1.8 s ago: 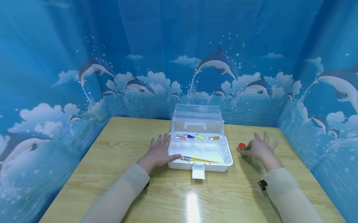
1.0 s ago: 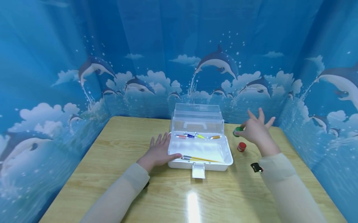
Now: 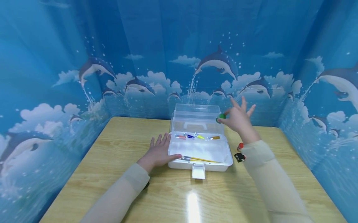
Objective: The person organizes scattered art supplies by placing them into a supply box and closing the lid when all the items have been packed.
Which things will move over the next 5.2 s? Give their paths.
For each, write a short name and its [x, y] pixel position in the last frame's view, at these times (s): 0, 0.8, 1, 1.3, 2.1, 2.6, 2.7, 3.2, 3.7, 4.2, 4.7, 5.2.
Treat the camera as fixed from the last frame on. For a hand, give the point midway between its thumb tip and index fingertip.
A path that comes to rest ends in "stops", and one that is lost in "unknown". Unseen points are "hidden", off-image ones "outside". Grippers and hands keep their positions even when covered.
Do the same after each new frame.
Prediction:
green-capped paint jar: [221, 118] [210, 114] [209, 115] [208, 116] stops
right hand: [220, 120] [209, 116] [208, 117] [207, 120] [206, 118] [211, 114] [212, 114] [219, 116] [227, 119] [234, 125] [238, 132] [240, 138]

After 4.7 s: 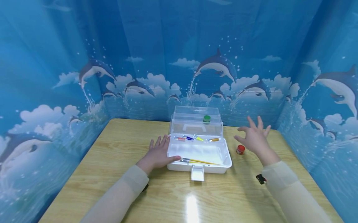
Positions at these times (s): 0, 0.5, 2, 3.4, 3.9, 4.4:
red-capped paint jar: [240, 149] [240, 149] [240, 150] [232, 128] [220, 116] [205, 112]
right hand: [236, 133] [238, 140] [240, 153] [232, 131] [219, 118] [205, 113]

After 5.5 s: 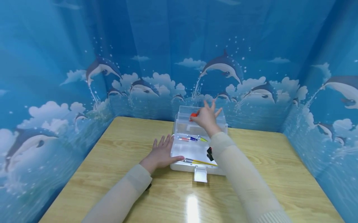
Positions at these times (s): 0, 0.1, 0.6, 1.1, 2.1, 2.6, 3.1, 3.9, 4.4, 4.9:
right hand: [192, 119] [191, 120] [190, 120] [196, 117] [217, 121] [227, 127] [231, 130] [228, 131] stops

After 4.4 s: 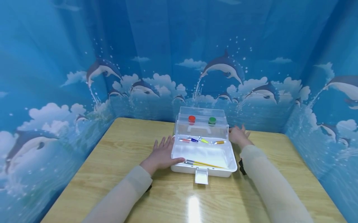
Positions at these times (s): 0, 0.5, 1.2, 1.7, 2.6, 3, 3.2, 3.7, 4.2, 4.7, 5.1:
right hand: [227, 132] [227, 132] [228, 132] [229, 130] [231, 127] [231, 126] [231, 126] [232, 125] [232, 125] [234, 125] [236, 124]

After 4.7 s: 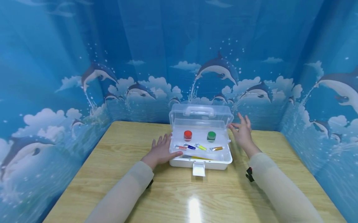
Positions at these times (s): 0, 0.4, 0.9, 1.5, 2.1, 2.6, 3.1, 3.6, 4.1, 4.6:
white supply box with clear hinged lid: [200, 139] [200, 140] [200, 141] [200, 143] [200, 146] stops
right hand: [230, 125] [232, 123] [234, 124] [234, 132] [234, 139] [234, 146] [232, 149] [232, 154] [230, 159] [230, 158]

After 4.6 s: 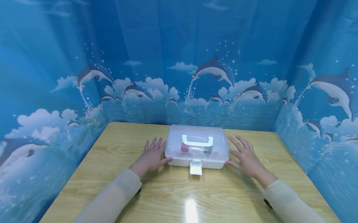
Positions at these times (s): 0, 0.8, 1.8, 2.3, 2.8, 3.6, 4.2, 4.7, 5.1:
left hand: [169, 150] [168, 146] [183, 138] [185, 140] unknown
right hand: [227, 158] [226, 157] [226, 157] [227, 156] [227, 152] [204, 168] [199, 172] stops

